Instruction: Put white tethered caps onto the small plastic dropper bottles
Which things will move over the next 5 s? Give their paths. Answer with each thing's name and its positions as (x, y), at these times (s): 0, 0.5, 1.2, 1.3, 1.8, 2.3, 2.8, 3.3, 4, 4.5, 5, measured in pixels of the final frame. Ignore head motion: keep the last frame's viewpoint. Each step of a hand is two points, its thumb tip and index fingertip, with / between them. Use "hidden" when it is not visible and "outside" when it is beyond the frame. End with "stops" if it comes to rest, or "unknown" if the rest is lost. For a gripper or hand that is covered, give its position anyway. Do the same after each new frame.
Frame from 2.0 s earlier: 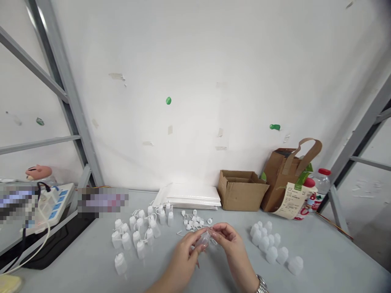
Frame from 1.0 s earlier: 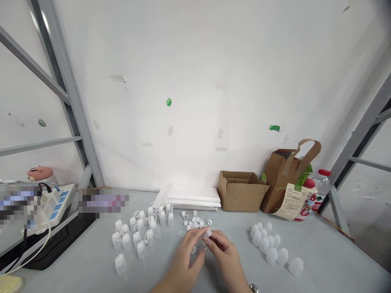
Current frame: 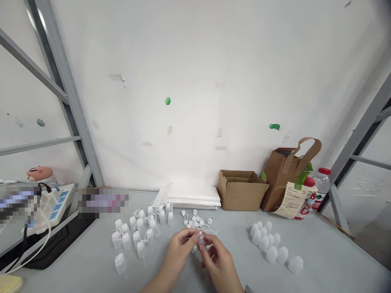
thin white tether strap: (199, 234) (202, 227) (204, 228) (198, 229) (196, 221) (196, 217) (195, 227) (197, 225) (198, 223) (200, 219) (197, 226)
left hand: (201, 232)/(204, 236) (198, 228)/(200, 225) (197, 234)/(204, 233) (197, 235)/(204, 234) (195, 233)/(206, 231) (195, 230)/(203, 226) (195, 233)/(202, 228) (200, 233)/(205, 234) (195, 230)/(204, 229) (195, 231)/(202, 232) (196, 231)/(204, 227)
right hand: (200, 245)/(197, 238) (201, 242)/(201, 238) (201, 246)/(199, 244) (201, 247)/(199, 244) (200, 243)/(197, 252) (202, 240)/(199, 252) (200, 245)/(198, 243) (199, 250)/(198, 248) (206, 242)/(200, 252) (205, 243)/(196, 247) (199, 244)/(200, 244)

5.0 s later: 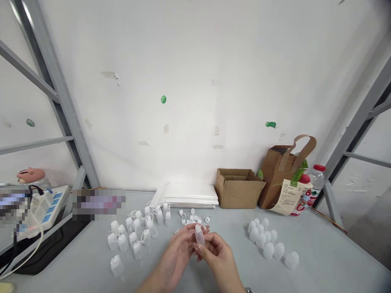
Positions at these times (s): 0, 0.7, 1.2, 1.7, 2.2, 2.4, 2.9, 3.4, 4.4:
small translucent dropper bottle: (200, 237) (200, 242) (203, 241) (200, 238) (197, 237) (200, 237) (193, 250) (188, 227) (192, 238)
thin white tether strap: (194, 225) (189, 235) (186, 232) (193, 227) (198, 219) (201, 214) (188, 225) (182, 210) (198, 233)
right hand: (196, 243)/(197, 243) (198, 246)/(201, 251) (201, 244)/(200, 246) (194, 243)/(201, 249) (199, 242)/(196, 249) (204, 237)/(194, 243) (202, 247)/(187, 261) (207, 226)/(202, 231) (206, 232)/(204, 230)

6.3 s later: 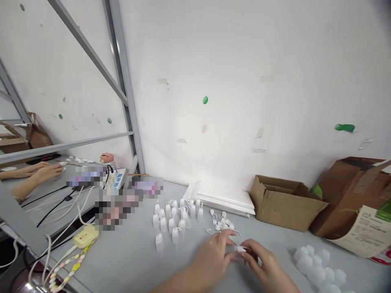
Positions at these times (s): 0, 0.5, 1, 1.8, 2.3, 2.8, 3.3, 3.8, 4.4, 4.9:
small translucent dropper bottle: (232, 250) (233, 251) (232, 252) (228, 243) (231, 248) (233, 249) (234, 250) stops
white bottle cap: (241, 250) (241, 252) (240, 255) (233, 240) (237, 246) stops
left hand: (231, 258)/(235, 236) (231, 259)/(237, 239) (228, 258)/(237, 234) (229, 244)/(225, 221) (233, 249)/(228, 224) (232, 251)/(229, 225) (234, 252)/(230, 225) stops
right hand: (240, 249)/(241, 256) (239, 249)/(241, 260) (239, 255)/(242, 264) (253, 233)/(249, 241) (254, 234)/(250, 237) (251, 236)/(250, 243) (250, 237)/(247, 242) (250, 238)/(246, 243) (247, 237)/(246, 252) (244, 239)/(242, 250)

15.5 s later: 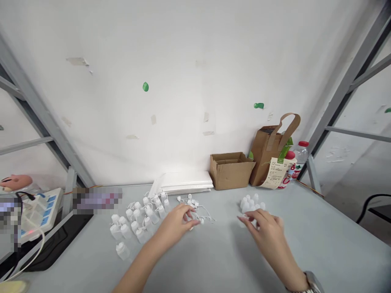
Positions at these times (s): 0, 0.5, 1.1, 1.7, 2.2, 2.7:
small translucent dropper bottle: (243, 221) (200, 212) (192, 210) (200, 215) stops
left hand: (200, 220)/(198, 214) (193, 206)/(192, 205) (199, 209)/(200, 214) (205, 217)/(208, 220) stops
right hand: (241, 214)/(243, 217) (205, 208)/(206, 208) (208, 203)/(211, 208) (205, 206)/(206, 209) stops

